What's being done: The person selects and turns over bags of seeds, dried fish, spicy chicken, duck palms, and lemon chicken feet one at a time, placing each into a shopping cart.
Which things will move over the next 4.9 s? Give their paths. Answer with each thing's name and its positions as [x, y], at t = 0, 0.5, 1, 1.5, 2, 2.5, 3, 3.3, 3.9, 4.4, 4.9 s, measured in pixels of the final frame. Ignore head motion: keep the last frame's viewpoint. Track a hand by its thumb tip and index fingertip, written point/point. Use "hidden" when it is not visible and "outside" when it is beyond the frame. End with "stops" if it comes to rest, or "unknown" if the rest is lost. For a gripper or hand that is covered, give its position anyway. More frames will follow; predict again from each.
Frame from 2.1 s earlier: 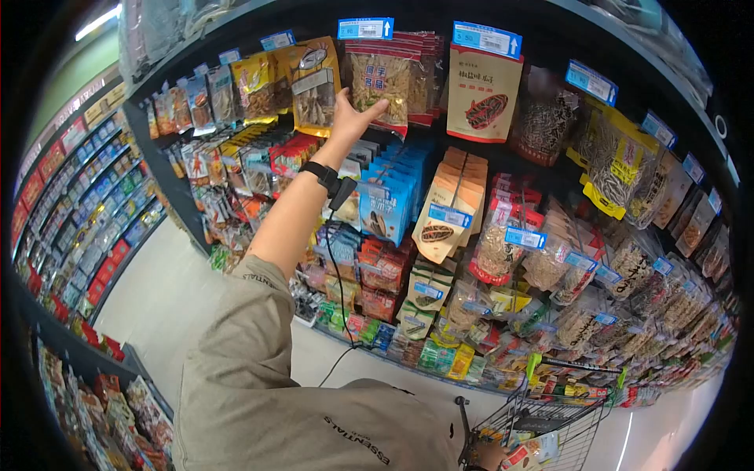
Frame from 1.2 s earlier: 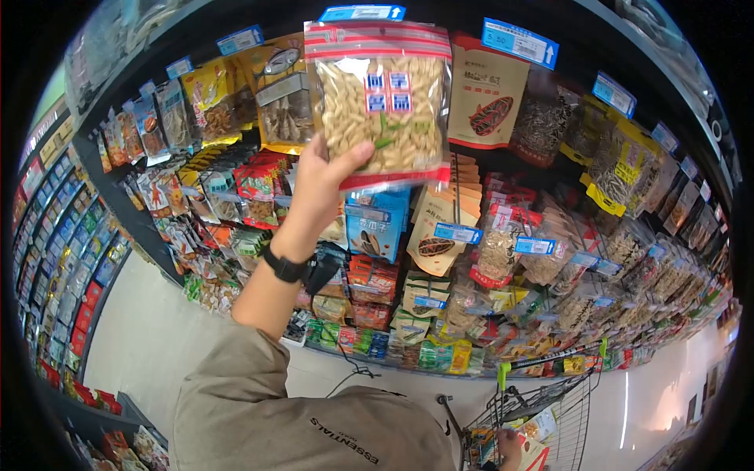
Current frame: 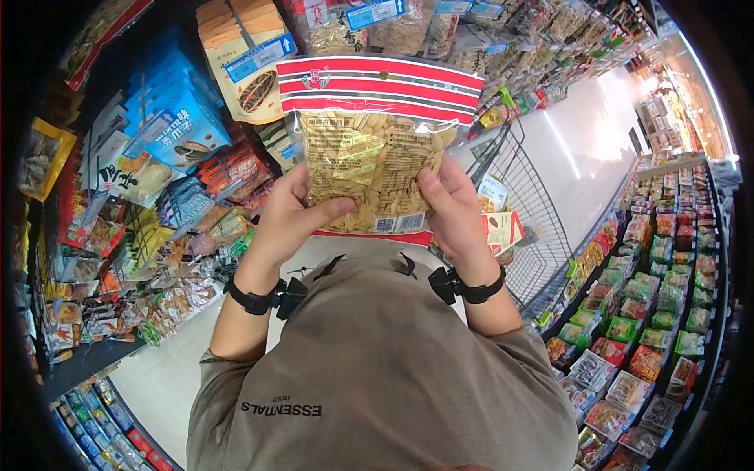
clear seed bag with red stripes: [375, 151] [443, 145] [407, 183] [429, 192] [498, 220] [481, 205] [481, 205] [481, 205] [481, 205] hidden hidden
golden-orange dried fish bag: [42, 159] [42, 159] [42, 159] [42, 159] [42, 159] [42, 159] [42, 159] hidden hidden [194, 192] [285, 199]
wire shopping cart with green trim: [509, 212] [509, 212] [509, 212] [509, 212] [509, 212] [509, 212] [502, 196] [494, 205] [468, 218] [447, 266] [447, 266]
left hand: [351, 200]/[345, 159] [372, 219]/[368, 163] [425, 229]/[425, 200] [482, 230]/[476, 206] [495, 234]/[486, 222] [432, 272]/[414, 257] [96, 247]/[88, 236] [35, 184]/[37, 204] unknown
right hand: [422, 170]/[415, 139] [435, 181]/[430, 154] [462, 219]/[445, 189] [521, 237]/[513, 222] [540, 226]/[537, 225] [482, 237]/[474, 233] [467, 243]/[469, 239] [461, 241]/[465, 242] [431, 249]/[436, 250] [377, 300]/[368, 292] [297, 332]/[290, 298]

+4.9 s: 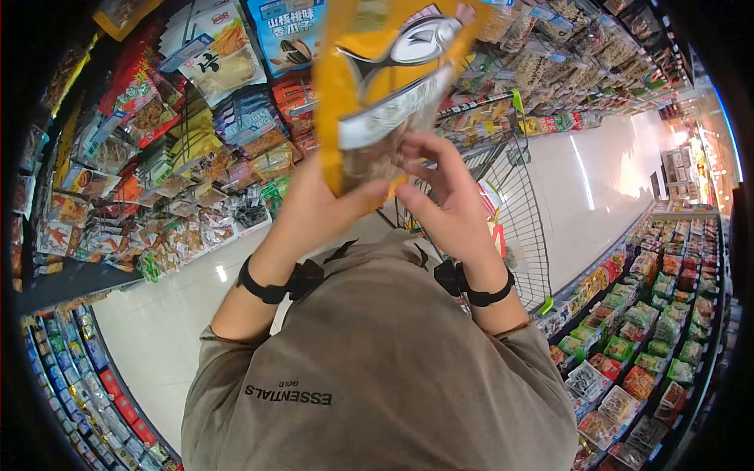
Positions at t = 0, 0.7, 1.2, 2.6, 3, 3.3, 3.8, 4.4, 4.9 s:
golden-orange dried fish bag: [383, 94] [376, 99] [403, 107] [508, 213] [399, 272] stops
wire shopping cart with green trim: [495, 212] [495, 212] [495, 212] [495, 212] [496, 223] [489, 216] [472, 219] [432, 239] [402, 254]
left hand: [387, 196]/[376, 142] [355, 165]/[359, 140] [355, 165]/[332, 103] [368, 262]/[357, 232] [341, 306]/[313, 280] [214, 255]/[189, 233] unknown
right hand: [401, 182]/[405, 143] [410, 169]/[411, 135] [421, 159]/[421, 135] [493, 222]/[503, 223] [435, 246]/[438, 238] [435, 241]/[432, 235] [424, 243]/[421, 241] [383, 258]/[384, 263] [387, 244]/[380, 241]

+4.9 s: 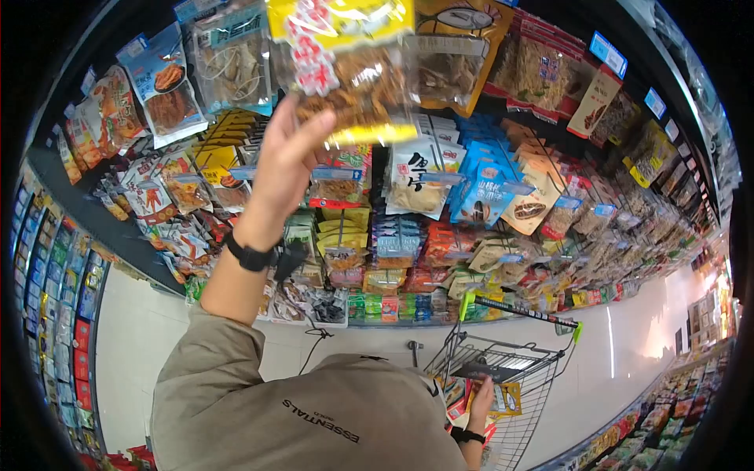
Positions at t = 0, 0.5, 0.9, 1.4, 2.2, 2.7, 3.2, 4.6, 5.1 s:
bright yellow fish snack bag: [344, 61] [477, 278] [482, 279] [424, 263] [395, 274] [519, 357] [501, 387] [501, 387] hidden
gray and blue crispy fish bag: [233, 61] [233, 61] [233, 61] hidden hidden hidden hidden [240, 59] [280, 101]
wire shopping cart with green trim: [497, 389] [492, 381] [492, 381] [492, 381] [492, 381] [492, 381] [492, 381] [492, 332] [495, 353]
left hand: [330, 116]/[321, 89] [435, 312]/[439, 285] [429, 311]/[427, 268] [412, 283]/[419, 279] [409, 298]/[415, 283] [403, 317]/[407, 301] [396, 284]/[400, 270] [252, 82]/[250, 76] [297, 145]/[285, 135]
right hand: [488, 379]/[479, 376] [467, 312]/[470, 292] [463, 312]/[475, 296] [443, 318]/[460, 296] [441, 325]/[453, 303] [520, 371]/[519, 363] [613, 423]/[618, 430] [480, 319]/[478, 317] [472, 315]/[471, 322]

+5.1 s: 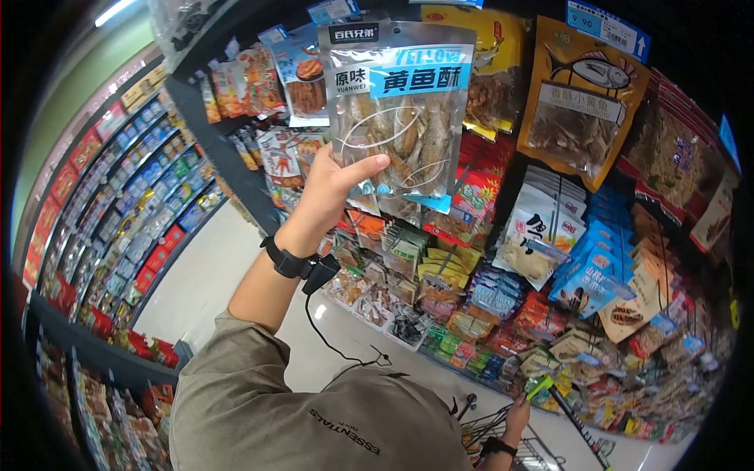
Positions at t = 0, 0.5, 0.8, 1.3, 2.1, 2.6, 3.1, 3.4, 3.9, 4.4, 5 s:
gray and blue crispy fish bag: [396, 112] [412, 164] [441, 233] [466, 275] [415, 285] outside [463, 452] stops
blue and white loach snack bag: [304, 77] [304, 77] [304, 77] [304, 77] [304, 77] [304, 77] [304, 77] [304, 77] [297, 74] [255, 88] [319, 238]
wire shopping cart with green trim: [518, 442] [463, 455] [399, 427] [399, 427] [399, 427] [399, 427] [399, 427] [448, 436] [472, 433] [469, 440] [452, 456]
left hand: [384, 157]/[380, 145] [317, 195]/[330, 177] [305, 249]/[323, 231] [298, 269]/[317, 221] [301, 267]/[314, 271] [336, 256]/[347, 252] [341, 255]/[352, 248] [321, 181]/[326, 170] [301, 102]/[285, 86] [258, 119]/[273, 101] [305, 238]/[334, 262]
right hand: [523, 393]/[519, 399] [455, 379]/[487, 375] [362, 314]/[393, 295] [317, 276]/[341, 265] [316, 286]/[337, 279] [420, 450]/[434, 458] [446, 470]/outside [417, 436]/[424, 440] [424, 428]/[429, 434] [401, 425]/[404, 431] [322, 286]/[358, 266]

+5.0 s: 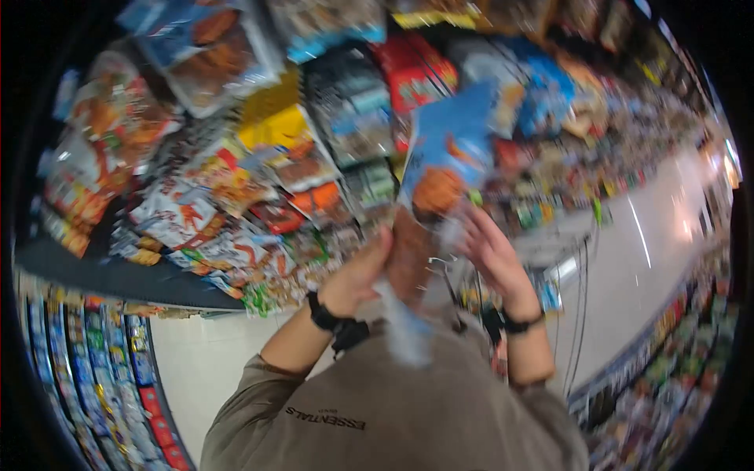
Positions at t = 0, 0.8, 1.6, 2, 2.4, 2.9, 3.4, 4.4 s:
blue and white loach snack bag: [434, 206] [437, 210] [522, 222] [543, 252] [539, 250] [487, 304] [548, 314] [562, 284]
wire shopping cart with green trim: [536, 294] [536, 294] [536, 294] [536, 294] [536, 294] [536, 294] [536, 294] [561, 290]
left hand: [388, 230]/[424, 230] [413, 251]/[406, 220] [508, 291]/[512, 240] [540, 318]/[557, 272] [537, 335]/[551, 295] [518, 351]/[504, 321] [510, 335]/[504, 322] [385, 276]/[349, 251]
right hand: [478, 249]/[461, 207] [460, 242]/[455, 221] [551, 254]/[544, 237] [594, 273]/[574, 266] [590, 284]/[573, 271] [557, 323]/[550, 295] [567, 323]/[565, 317] [525, 327]/[523, 322]

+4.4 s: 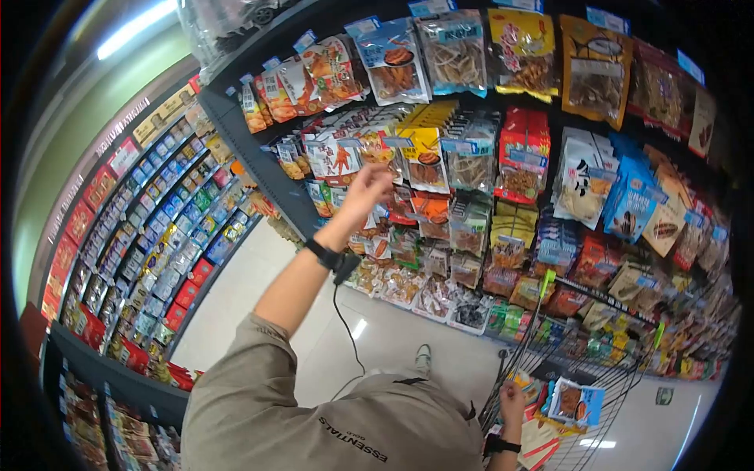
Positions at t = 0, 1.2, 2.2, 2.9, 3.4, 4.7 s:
blue and white loach snack bag: [392, 62] [370, 73] [431, 180] [441, 187] [463, 224] [571, 412]
wire shopping cart with green trim: [563, 389] [527, 354] [527, 354] [527, 354] [527, 354] [561, 406]
left hand: [391, 177]/[388, 167] [357, 84]/[364, 76] [400, 200]/[416, 194] [398, 218]/[428, 195] [442, 231]/[456, 229] [437, 296]/[441, 279]
right hand: [503, 390]/[506, 384] [454, 289]/[456, 288] [432, 196]/[438, 195] [418, 205]/[451, 208] [461, 256]/[465, 254] [516, 364]/[526, 366]

